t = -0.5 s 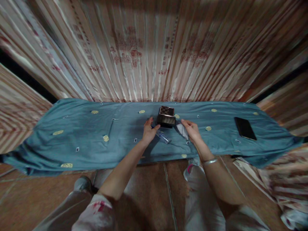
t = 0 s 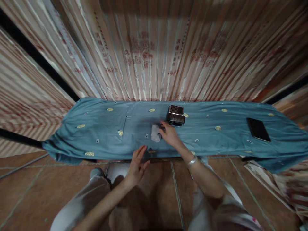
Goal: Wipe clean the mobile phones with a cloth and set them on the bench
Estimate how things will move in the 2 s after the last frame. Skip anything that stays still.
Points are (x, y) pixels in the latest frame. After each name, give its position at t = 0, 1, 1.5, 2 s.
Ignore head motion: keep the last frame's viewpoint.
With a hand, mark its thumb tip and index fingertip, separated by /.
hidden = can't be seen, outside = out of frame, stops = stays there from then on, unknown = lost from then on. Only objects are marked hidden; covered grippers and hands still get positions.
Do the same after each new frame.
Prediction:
black mobile phone: (258, 130) (255, 126) (257, 129) (256, 156)
left hand: (148, 160)/(148, 147) (159, 183)/(162, 185) (159, 184)/(162, 187) (158, 181)/(160, 186)
right hand: (158, 129)/(157, 122) (249, 130)/(270, 136) (247, 127)/(276, 137) (263, 153)/(252, 148)

